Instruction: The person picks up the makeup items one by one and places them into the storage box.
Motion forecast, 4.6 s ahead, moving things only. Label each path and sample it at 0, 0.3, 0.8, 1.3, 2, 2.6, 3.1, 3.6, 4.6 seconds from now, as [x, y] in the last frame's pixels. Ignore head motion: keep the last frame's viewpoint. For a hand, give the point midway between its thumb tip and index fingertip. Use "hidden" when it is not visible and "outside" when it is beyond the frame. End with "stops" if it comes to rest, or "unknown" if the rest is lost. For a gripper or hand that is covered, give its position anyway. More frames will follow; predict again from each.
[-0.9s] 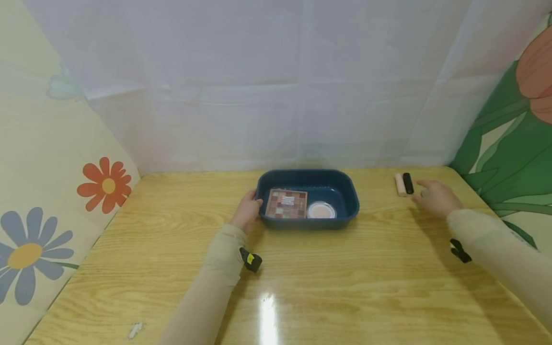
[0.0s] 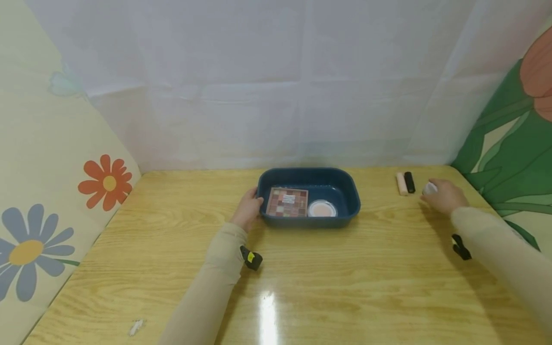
small round white jar: [430, 190] [430, 190] hidden hidden [428, 195] [423, 194] [419, 193] [414, 192] [405, 192]

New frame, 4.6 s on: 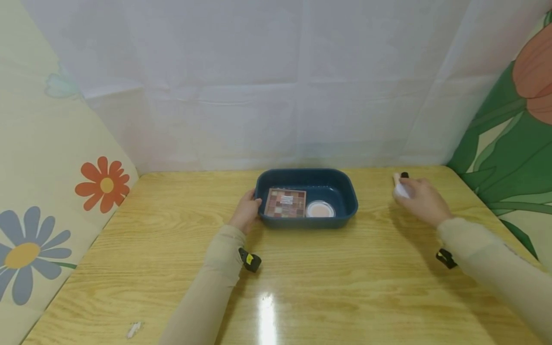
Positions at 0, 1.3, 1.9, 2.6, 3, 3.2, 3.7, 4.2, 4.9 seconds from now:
small round white jar: [402, 193] [389, 194] [381, 193] [375, 193] [372, 192] [369, 192] [356, 193] [345, 189] [323, 185]
right hand: [403, 188] [390, 190] [382, 190] [375, 190] [372, 189] [368, 190] [357, 190] [344, 189] [325, 184]

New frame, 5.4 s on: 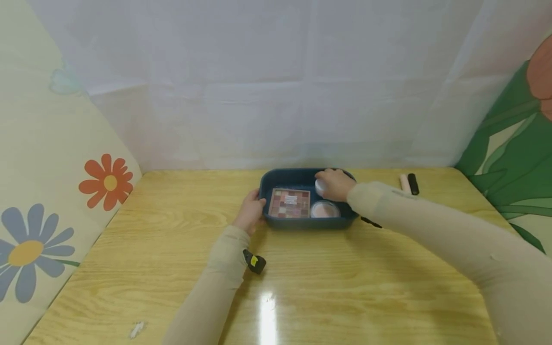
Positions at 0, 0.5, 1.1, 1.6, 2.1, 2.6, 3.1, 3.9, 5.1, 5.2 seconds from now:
right hand: [322, 186] [320, 189] [317, 188] [322, 187] [318, 187] [320, 185] [329, 185] [340, 186] [358, 187] [360, 188]

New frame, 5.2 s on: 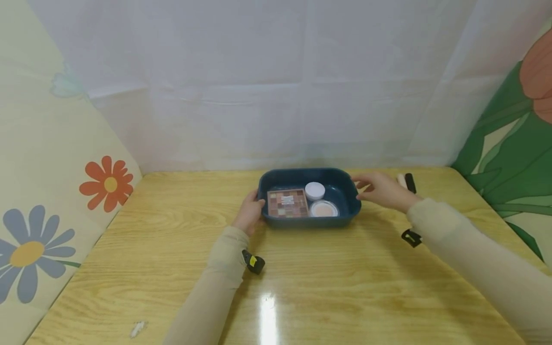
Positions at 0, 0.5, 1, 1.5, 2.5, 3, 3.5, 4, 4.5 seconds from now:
right hand: [357, 187] [364, 189] [372, 189] [379, 188] [392, 186] [400, 185] [405, 186] [410, 184] [415, 182]

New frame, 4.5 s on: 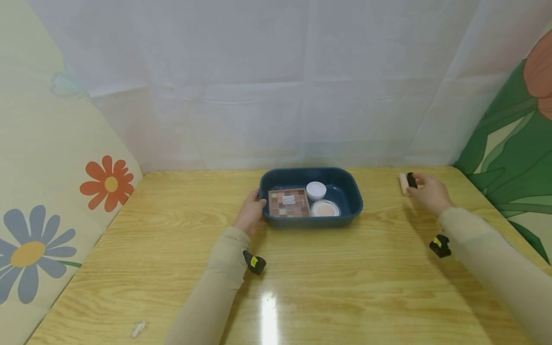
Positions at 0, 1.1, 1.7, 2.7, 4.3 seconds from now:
pale pink makeup tube: [404, 184] [404, 184] [404, 184] [404, 184] [385, 181]

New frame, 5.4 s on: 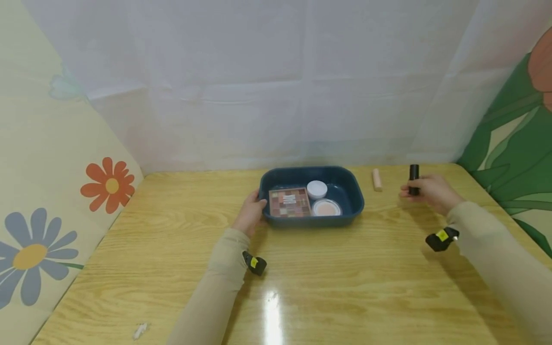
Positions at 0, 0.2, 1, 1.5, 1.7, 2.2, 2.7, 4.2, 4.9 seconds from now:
black makeup tube: [414, 179] [413, 180] [402, 182] [395, 184] [391, 184] [383, 184] [376, 185] [353, 183] [349, 182]
pale pink makeup tube: [377, 179] [374, 179] [364, 177] [364, 177] [364, 177] [364, 177] [364, 177] hidden hidden
right hand: [413, 182] [414, 179] [405, 181] [399, 181] [395, 181] [387, 181] [378, 183] [353, 181] [348, 180]

